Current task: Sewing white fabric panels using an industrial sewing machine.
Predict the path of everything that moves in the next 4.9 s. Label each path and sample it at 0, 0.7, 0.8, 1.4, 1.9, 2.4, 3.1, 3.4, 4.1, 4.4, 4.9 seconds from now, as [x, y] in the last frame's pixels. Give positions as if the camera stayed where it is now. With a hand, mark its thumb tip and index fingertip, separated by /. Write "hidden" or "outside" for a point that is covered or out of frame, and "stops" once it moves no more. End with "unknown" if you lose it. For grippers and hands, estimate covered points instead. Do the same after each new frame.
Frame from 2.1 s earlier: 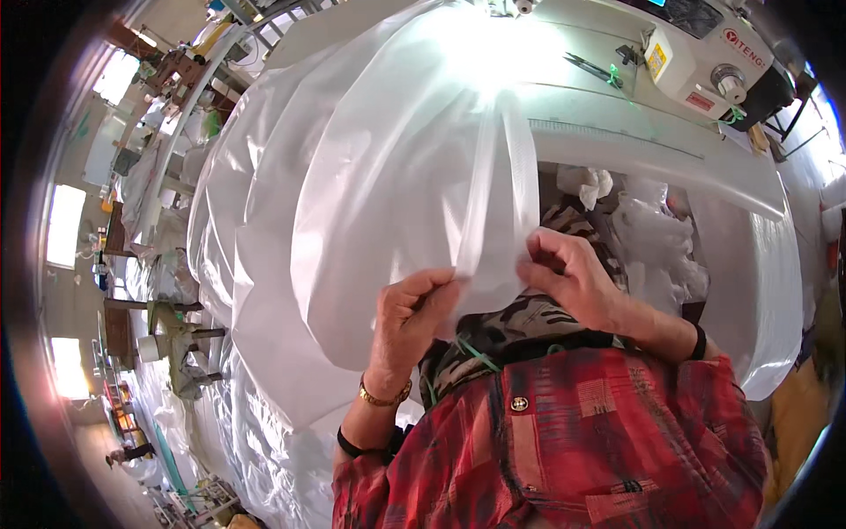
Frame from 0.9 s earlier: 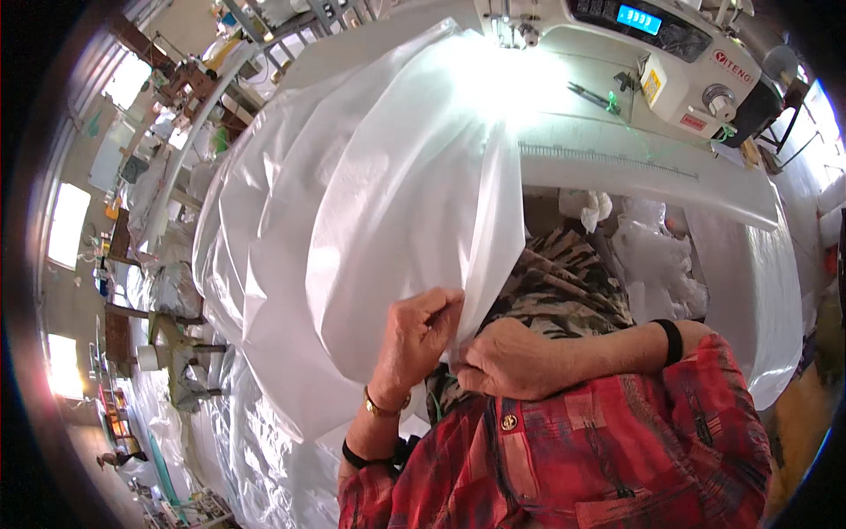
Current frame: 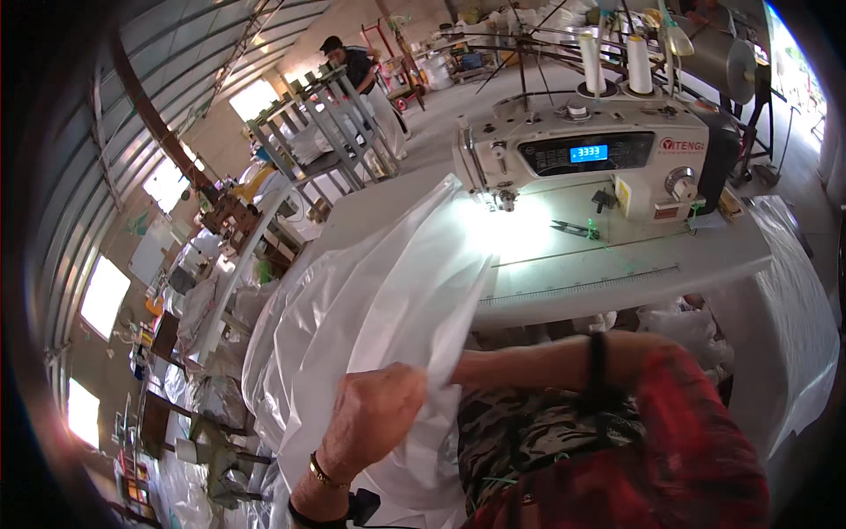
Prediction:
white fabric panel: [383, 317] [402, 326] [401, 326] [390, 339] [405, 328] [374, 354] [417, 326] [421, 317] [403, 295] [390, 298] [403, 324]
left hand: [417, 388]/[413, 385] [483, 429]/[481, 429] [480, 429]/[480, 426] [481, 425]/[474, 412] [468, 422]/[471, 412] [484, 412]/[482, 399] [495, 417]/[503, 408] [503, 407]/[502, 408] [501, 312]/[495, 318] [499, 272]/[497, 266] [473, 420]/[453, 407]
right hand: [426, 388]/[410, 373] [505, 397]/[503, 383] [489, 393]/[487, 382] [484, 409]/[484, 399] [478, 401]/[484, 387] [495, 382]/[501, 358] [488, 297]/[494, 268] [490, 282]/[504, 258] [495, 279]/[508, 251] [505, 265]/[509, 255] [512, 277]/[522, 272]

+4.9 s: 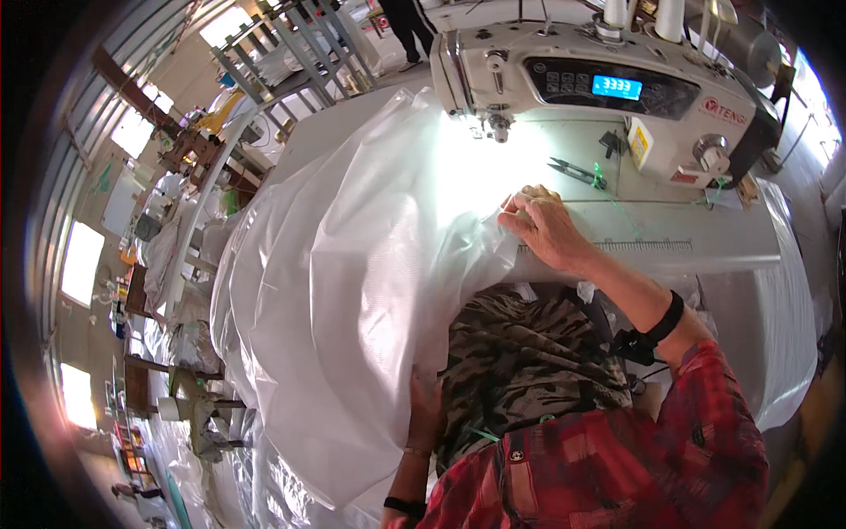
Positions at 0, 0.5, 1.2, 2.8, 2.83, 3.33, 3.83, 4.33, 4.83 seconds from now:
white fabric panel: [364, 271] [349, 297] [369, 284] [373, 299] [375, 297] [369, 293] [374, 287] [375, 296] [384, 292]
left hand: [444, 378]/[422, 362] [289, 364]/[269, 352] [447, 347]/[436, 347] [437, 334]/[435, 341] [438, 333]/[435, 340] [438, 323]/[432, 330] [440, 321]/[435, 327] [467, 337]/[464, 338] [469, 335]/[470, 345]
right hand: [497, 223]/[509, 215] [506, 244]/[499, 239] [570, 292]/[576, 308] [493, 321]/[497, 321] [490, 323]/[498, 322] [490, 326]/[482, 292] [519, 239]/[518, 228] [480, 378]/[495, 367] [485, 395]/[487, 389]

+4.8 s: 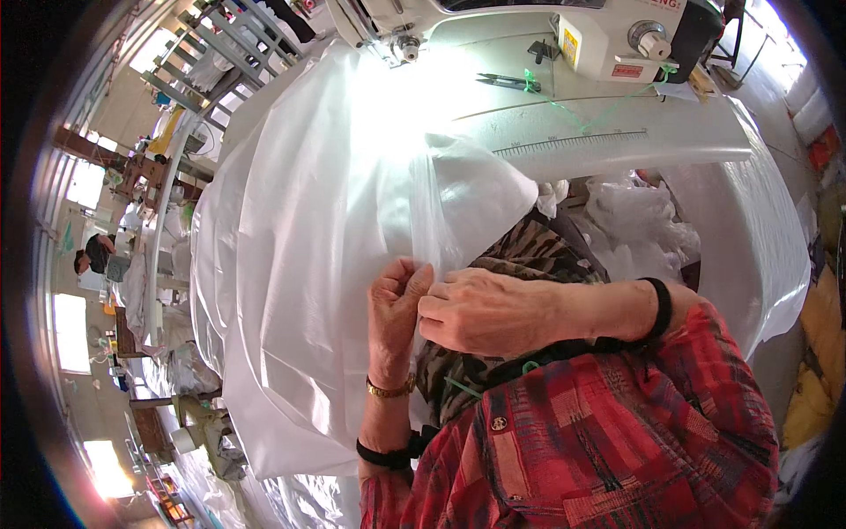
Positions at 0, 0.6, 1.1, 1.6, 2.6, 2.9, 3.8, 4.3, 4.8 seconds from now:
white fabric panel: [324, 238] [311, 251] [297, 268] [273, 237] [309, 271] [306, 273] [317, 245] [321, 198] [293, 203]
left hand: [422, 266]/[427, 277] [415, 260]/[418, 246] [414, 251]/[419, 235] [360, 199]/[358, 212] [425, 254]/[429, 266] [439, 247]/[410, 234] [426, 255]/[419, 230] [432, 236]/[430, 216] [420, 164]/[415, 168]
right hand: [454, 328]/[454, 320] [465, 218]/[463, 209] [433, 244]/[421, 235] [395, 237]/[384, 199] [435, 237]/[428, 233] [437, 233]/[432, 231] [409, 171]/[406, 144] [412, 145]/[422, 116] [424, 132]/[429, 123]

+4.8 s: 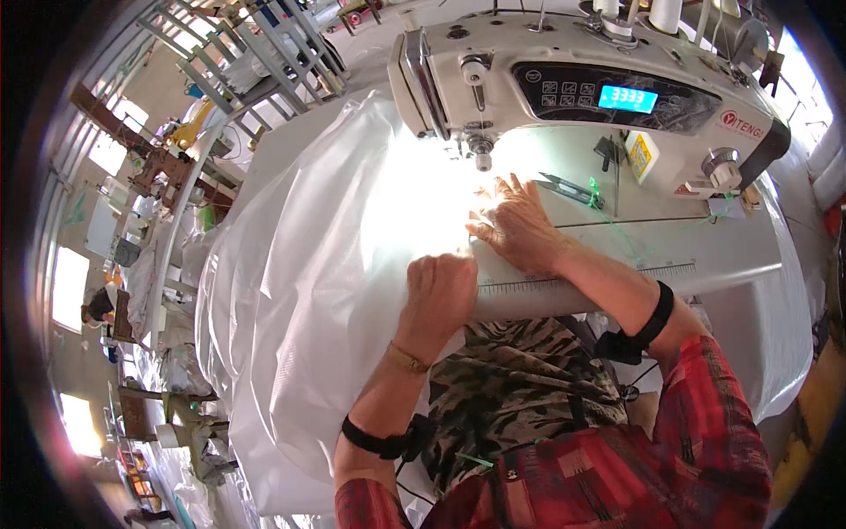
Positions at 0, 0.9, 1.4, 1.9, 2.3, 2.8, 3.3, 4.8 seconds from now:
white fabric panel: [324, 284] [331, 283] [326, 287] [314, 297] [372, 280] [368, 265] [335, 355] [215, 418]
left hand: [466, 268]/[458, 270] [463, 256]/[460, 252] [463, 226]/[457, 235] [463, 218]/[466, 224] [351, 185]/[358, 169] [308, 236]/[303, 223] [208, 389]/[202, 383] unknown
right hand: [472, 228]/[477, 214] [480, 212]/[482, 206] [479, 212]/[481, 206] [489, 215]/[480, 197] [475, 227]/[474, 209] [456, 229]/[445, 220] [481, 215]/[474, 206] [292, 370]/[289, 344]

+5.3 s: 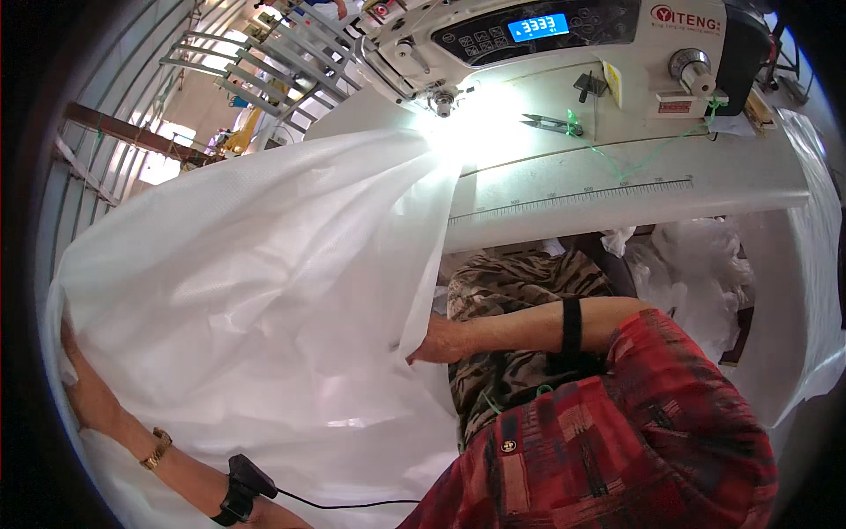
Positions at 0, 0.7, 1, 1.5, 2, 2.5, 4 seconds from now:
white fabric panel: [271, 311] [380, 300] [359, 287] [359, 281] [387, 303] [392, 308] [394, 320]
right hand: [416, 355]/[391, 343] [484, 281]/[483, 284] [475, 269]/[488, 279] [482, 271]/[492, 282] [503, 321]/[508, 324] [546, 297]/[552, 292] [460, 166]/[473, 156]

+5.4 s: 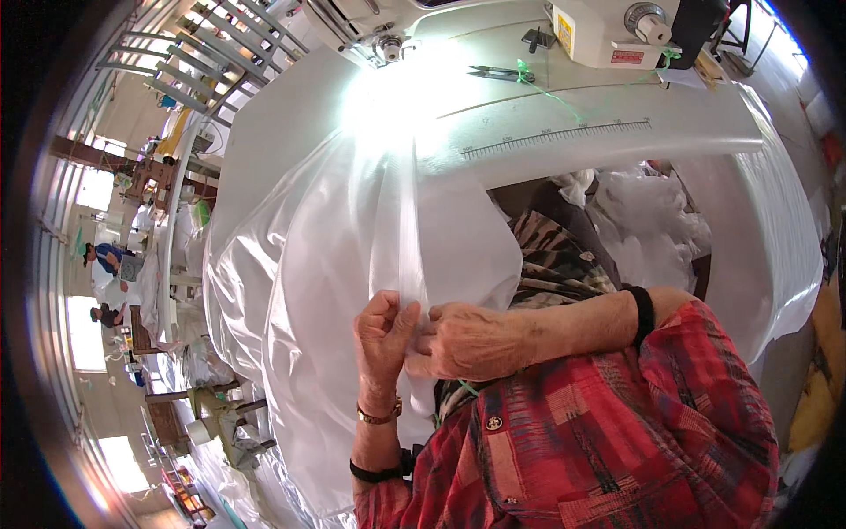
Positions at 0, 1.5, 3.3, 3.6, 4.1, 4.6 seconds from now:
white fabric panel: [357, 278] [345, 262] [313, 257] [307, 257] [308, 279] [318, 281]
left hand: [406, 300]/[410, 311] [448, 297]/[435, 306] [410, 120]/[395, 130] [402, 127]/[393, 139] [403, 125]/[416, 123] [415, 121]/[422, 117]
right hand: [436, 364]/[428, 356] [454, 232]/[444, 223] [437, 248]/[443, 239] [432, 256]/[428, 243] [427, 102]/[416, 91] [410, 98]/[416, 94]

